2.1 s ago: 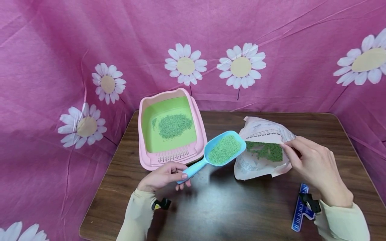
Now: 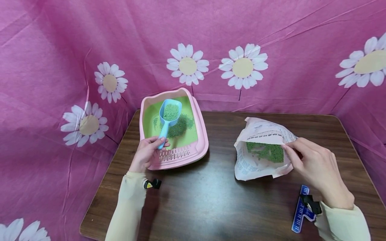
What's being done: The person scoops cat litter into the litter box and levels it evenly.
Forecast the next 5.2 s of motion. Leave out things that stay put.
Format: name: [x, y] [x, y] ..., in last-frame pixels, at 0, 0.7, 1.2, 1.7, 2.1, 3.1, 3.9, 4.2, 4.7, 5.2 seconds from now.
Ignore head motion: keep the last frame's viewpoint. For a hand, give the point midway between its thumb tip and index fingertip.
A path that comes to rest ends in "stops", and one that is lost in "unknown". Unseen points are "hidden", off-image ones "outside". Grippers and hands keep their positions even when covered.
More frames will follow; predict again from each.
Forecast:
left hand: [168, 139] [167, 134] [170, 132] [171, 131] [172, 131] [171, 130] [169, 129] stops

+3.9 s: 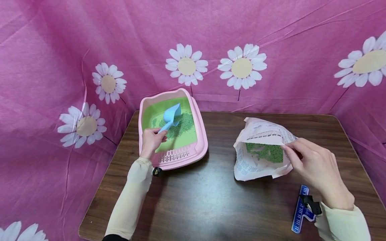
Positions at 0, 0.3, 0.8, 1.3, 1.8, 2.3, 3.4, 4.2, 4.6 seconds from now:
light blue plastic scoop: [171, 116] [170, 116] [170, 116] [169, 116] [167, 115] [167, 111] [182, 102] [203, 116] [210, 122]
left hand: [168, 130] [167, 130] [166, 130] [165, 130] [162, 129] [160, 127] [170, 129] [197, 146] [206, 153]

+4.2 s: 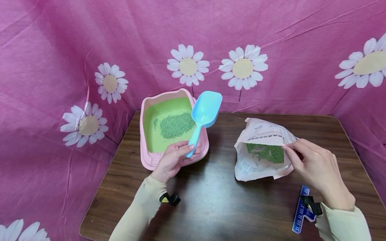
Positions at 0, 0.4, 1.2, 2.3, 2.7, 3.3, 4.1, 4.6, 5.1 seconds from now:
light blue plastic scoop: [204, 116] [211, 122] [222, 141] [219, 148] [218, 149] [218, 150] [222, 145] stops
left hand: [198, 146] [207, 152] [222, 170] [222, 171] [221, 173] [218, 176] [218, 180] [220, 159] [231, 151]
right hand: [292, 151] [293, 151] [293, 152] [292, 154] [291, 153] [291, 154] [291, 154] [290, 156] [284, 162]

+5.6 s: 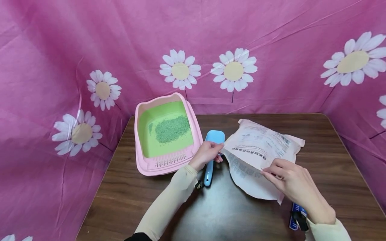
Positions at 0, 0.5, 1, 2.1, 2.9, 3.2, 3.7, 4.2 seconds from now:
pale pink cat litter bag: [262, 154] [263, 158] [265, 160] [267, 161] [269, 160] [271, 159] [271, 155] [270, 152]
left hand: [229, 148] [231, 153] [231, 155] [229, 157] [236, 165] stops
right hand: [269, 176] [274, 192] [303, 186] [301, 195] [318, 191] [318, 190] [321, 188] [320, 187]

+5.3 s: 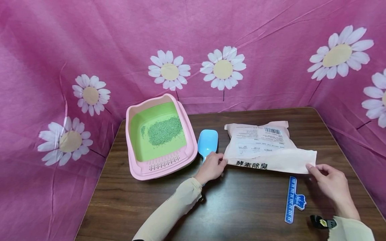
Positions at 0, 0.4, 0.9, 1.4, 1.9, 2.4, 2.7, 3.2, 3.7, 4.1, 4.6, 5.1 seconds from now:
right hand: [319, 169] [317, 170] [316, 169] [315, 168] [316, 167] [321, 170] [320, 177] [307, 196] [304, 200] [304, 197] [303, 197] [302, 207]

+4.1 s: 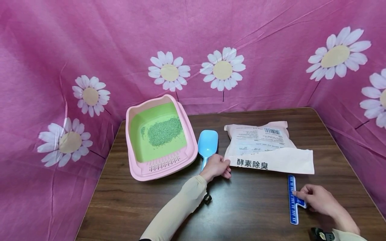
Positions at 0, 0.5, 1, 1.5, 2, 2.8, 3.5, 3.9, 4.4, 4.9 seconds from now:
blue bag sealing clip: [294, 200] [295, 199] [292, 201] [287, 196] [281, 188] [280, 179] [279, 177] [278, 175] [276, 173] [273, 171]
right hand: [304, 197] [303, 197] [302, 206] [296, 204] [291, 198] [286, 187] [284, 184] [281, 181] [279, 179] [276, 174]

